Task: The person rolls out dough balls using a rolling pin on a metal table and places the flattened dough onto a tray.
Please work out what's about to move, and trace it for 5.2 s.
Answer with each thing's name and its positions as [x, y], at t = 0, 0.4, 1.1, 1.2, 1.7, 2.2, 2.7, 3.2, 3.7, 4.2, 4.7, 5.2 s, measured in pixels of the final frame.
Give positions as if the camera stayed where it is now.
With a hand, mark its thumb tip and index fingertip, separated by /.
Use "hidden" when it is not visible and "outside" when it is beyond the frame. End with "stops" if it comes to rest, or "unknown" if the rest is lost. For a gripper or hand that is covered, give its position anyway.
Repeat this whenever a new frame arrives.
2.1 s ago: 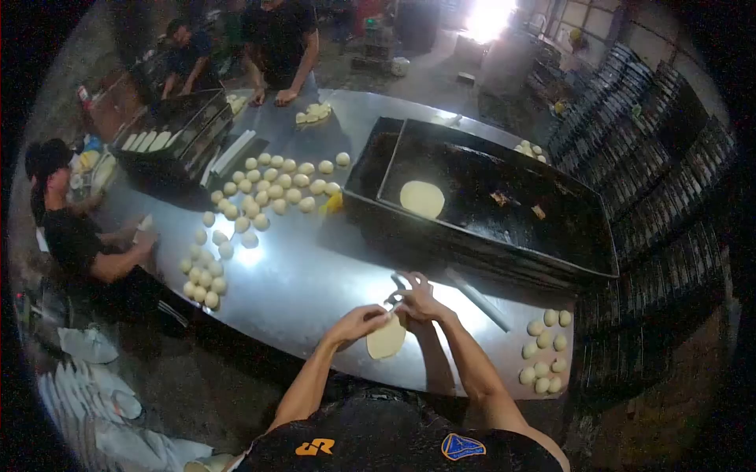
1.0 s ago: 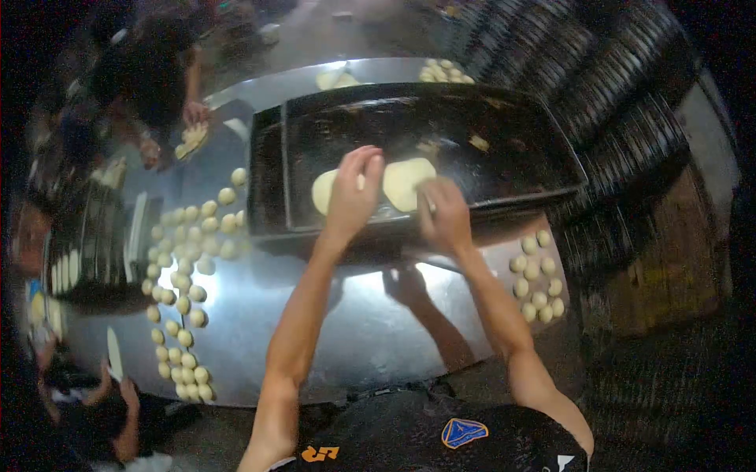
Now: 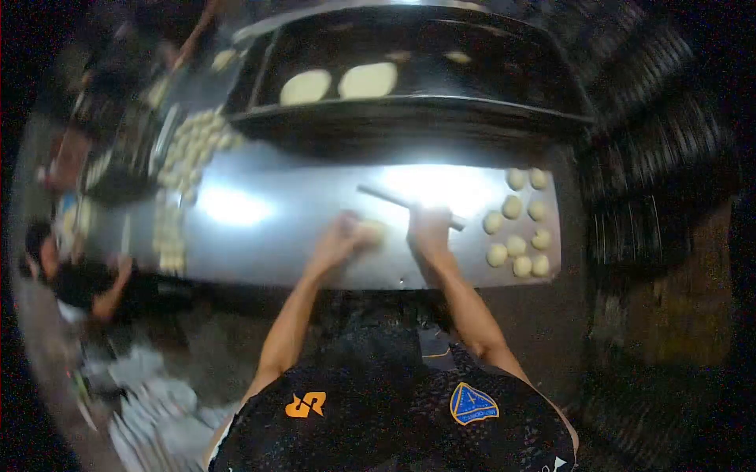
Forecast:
gray rolling pin: [412, 206] [400, 207] [367, 256] [361, 242] [346, 187] [362, 262] [344, 180] [367, 167] hidden hidden hidden hidden
pale dough piece: [370, 232] [335, 229] [335, 229] [335, 229] [335, 229] [335, 229] [335, 229] [337, 221] [340, 221] [436, 70] [436, 82] [436, 82]
left hand: [373, 234]/[361, 221] [325, 243]/[317, 229] [331, 253]/[323, 235] [329, 242]/[320, 223] [310, 157]/[294, 148] [330, 260]/[320, 242] [304, 159]/[289, 154] [342, 202]/[326, 185] [326, 194]/[336, 194] [433, 53]/[431, 57] [410, 74]/[403, 67] [466, 167]/[469, 160]
right hand: [414, 213]/[416, 199] [386, 235]/[383, 223] [382, 257]/[373, 244] [377, 241]/[370, 226] [350, 171]/[355, 168] [378, 263]/[372, 250] [356, 166]/[362, 167] [353, 184]/[339, 163] [363, 191]/[358, 196] [454, 50]/[453, 57] [463, 75]/[457, 60] [358, 180]/[358, 164]

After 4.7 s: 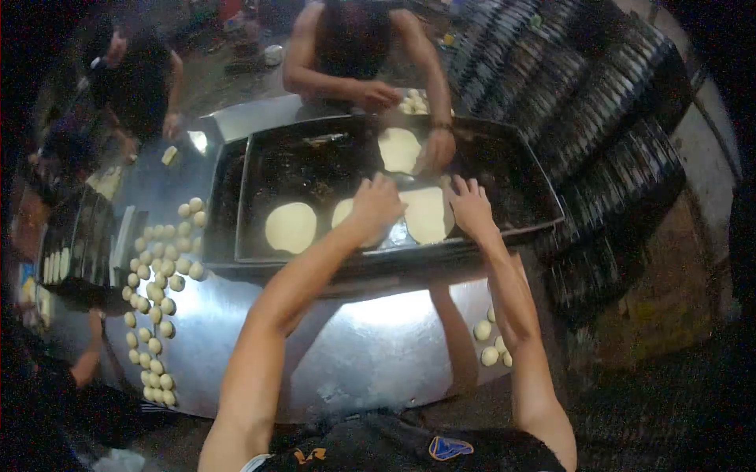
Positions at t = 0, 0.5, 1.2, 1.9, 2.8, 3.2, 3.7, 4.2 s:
gray rolling pin: hidden hidden [413, 336] [385, 321] [355, 365] [356, 371] [333, 321] [367, 397]
pale dough piece: [482, 330] [482, 330] [399, 368] [388, 383] [338, 365] stops
left hand: [400, 204]/[391, 194] [474, 311]/[473, 300] [406, 381]/[390, 364] [376, 388]/[368, 371] [326, 353]/[315, 337] [326, 369]/[313, 353] [297, 292]/[277, 284] [332, 391]/[318, 376]
right hand: [452, 203]/[447, 187] [360, 321]/[358, 305] [418, 339]/[418, 333] [400, 332]/[399, 315] [377, 363]/[367, 352] [372, 367]/[365, 355] [347, 314]/[347, 307] [380, 392]/[369, 383]

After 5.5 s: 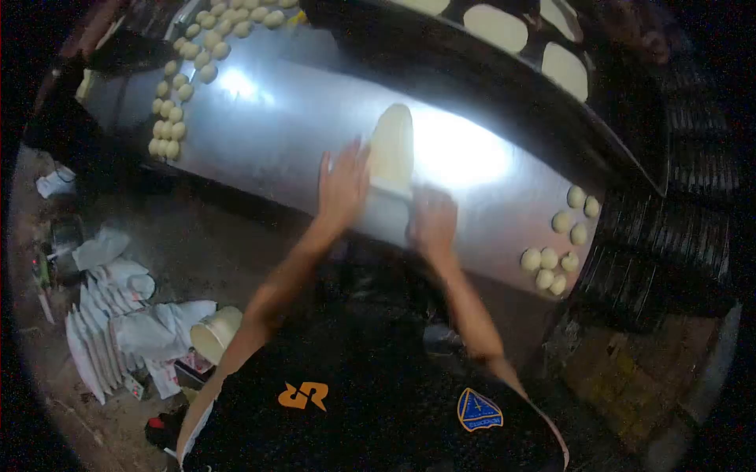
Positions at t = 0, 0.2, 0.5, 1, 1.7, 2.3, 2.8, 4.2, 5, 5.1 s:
gray rolling pin: [395, 196] [394, 198] [482, 134] [494, 147] [494, 147] [477, 153] [465, 157] [399, 122] [398, 178] [396, 151]
pale dough piece: [392, 149] [392, 149] [393, 151] [389, 156] [624, 118] [609, 111] stops
pale dough piece: [576, 197] [576, 197] [576, 197] [576, 197] [576, 197] [589, 198] [391, 163] [378, 147] stops
left hand: [365, 169]/[362, 144] [355, 183]/[351, 158] [390, 142]/[383, 117] [375, 129]/[383, 137] [640, 82]/[620, 88] [594, 207]/[606, 205] [402, 171]/[393, 145] [367, 86]/[355, 66] [354, 155]/[347, 133] [357, 117]/[348, 96]
right hand: [418, 204]/[417, 187] [420, 208]/[421, 190] [479, 157]/[485, 134] [418, 143]/[414, 146] [660, 108]/[634, 111] [451, 156]/[456, 142] [463, 168]/[467, 150] [417, 99]/[421, 94] [414, 184]/[409, 167] [414, 145]/[412, 132]

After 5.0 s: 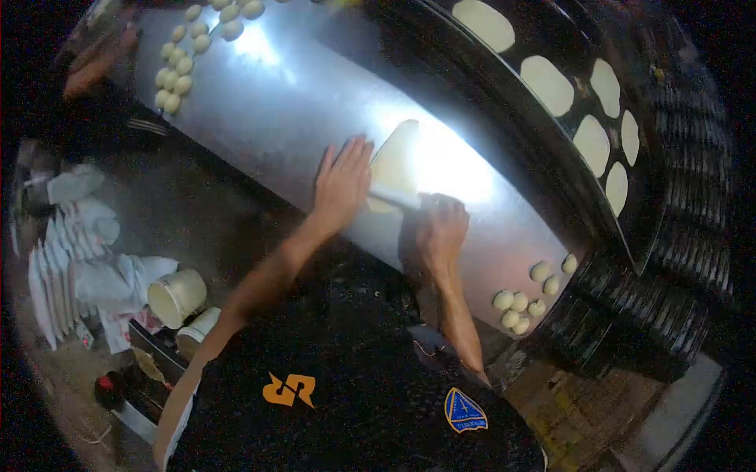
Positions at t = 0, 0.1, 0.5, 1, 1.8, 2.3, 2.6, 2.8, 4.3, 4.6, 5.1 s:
gray rolling pin: [404, 199] [409, 172] [423, 124] [399, 217] [514, 195] [514, 195] [514, 195] [514, 195] [433, 187] [395, 195] [401, 125]
pale dough piece: [396, 165] [396, 165] [396, 165] [396, 165] [419, 181] [660, 239] [629, 224] stops
left hand: [368, 167]/[367, 141] [382, 129]/[379, 102] [392, 59]/[380, 38] [365, 179]/[361, 152] [419, 143]/[424, 148] [684, 227]/[660, 221] [659, 220]/[645, 194] [665, 234]/[667, 219] [360, 130]/[356, 108] [356, 176]/[354, 150] [376, 70]/[367, 48]
right hand: [419, 210]/[419, 193] [431, 173]/[431, 159] [441, 131]/[441, 118] [430, 236]/[432, 222] [465, 173]/[450, 173] [678, 250]/[664, 235] [658, 222]/[656, 222] [574, 227]/[580, 222] [454, 206]/[459, 190] [406, 204]/[405, 189] [420, 102]/[423, 101]

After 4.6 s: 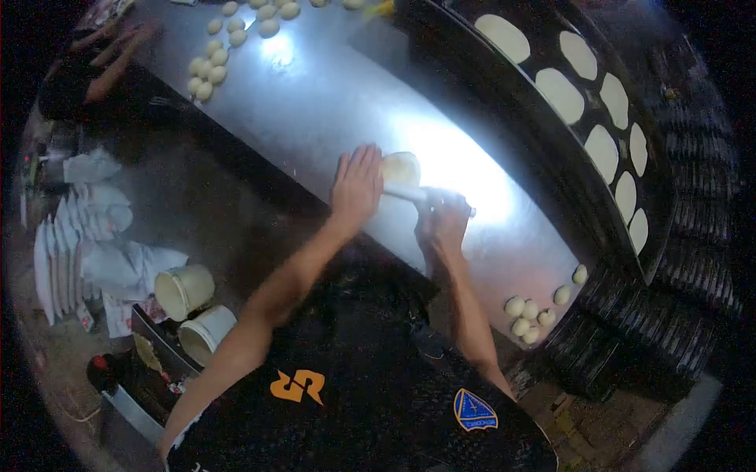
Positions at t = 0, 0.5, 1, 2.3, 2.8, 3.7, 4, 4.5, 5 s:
gray rolling pin: [415, 195] [424, 129] [420, 160] [404, 207] [520, 195] [520, 195] [520, 195] [468, 201] [471, 218]
pale dough piece: [400, 171] [400, 171] [400, 171] [400, 171] [398, 170] [540, 12] stops
pale dough piece: [515, 307] [515, 307] [515, 307] [515, 307] [515, 307] [515, 307] [515, 307] [515, 307] [484, 267]
left hand: [380, 172]/[379, 148] [403, 75]/[395, 54] [396, 105]/[391, 79] [375, 159]/[373, 130] [409, 147]/[406, 140] outside outside [547, 278]/[556, 277] [472, 275]/[474, 254]
right hand: [426, 202]/[426, 187] [443, 108]/[445, 108] [433, 176]/[437, 158] [435, 223]/[438, 207] [430, 139]/[427, 114] [580, 7]/[559, 14] [589, 13]/[594, 11] [486, 212]/[489, 206] [470, 229]/[481, 219]

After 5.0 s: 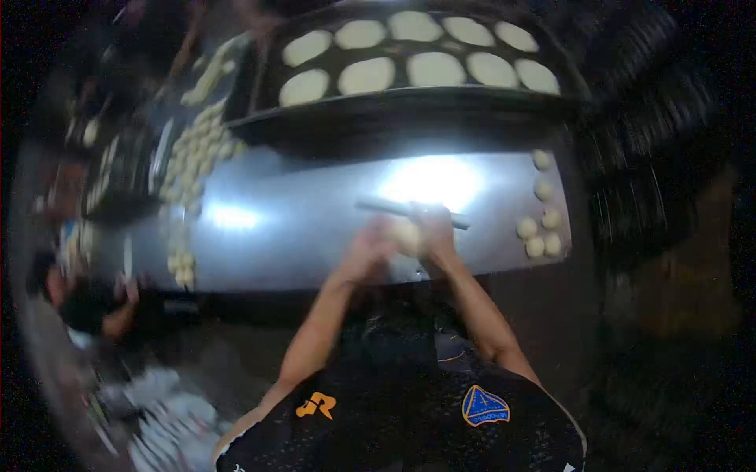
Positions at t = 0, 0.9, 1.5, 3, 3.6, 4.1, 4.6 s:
gray rolling pin: [412, 212] [351, 233] [333, 217] [317, 194] [338, 245] [312, 193] [350, 263]
pale dough piece: [405, 236] [315, 232] stops
left hand: [400, 249]/[397, 235] [310, 220]/[305, 206] [297, 200]/[286, 189] [276, 168]/[267, 163] [309, 254]/[295, 240] [277, 172]/[264, 163] [318, 255]/[302, 241]
right hand: [411, 221]/[412, 207] [372, 236]/[356, 224] [333, 198]/[331, 187] [334, 194]/[327, 185] [360, 240]/[345, 230] [326, 190]/[326, 182] [382, 258]/[371, 247]

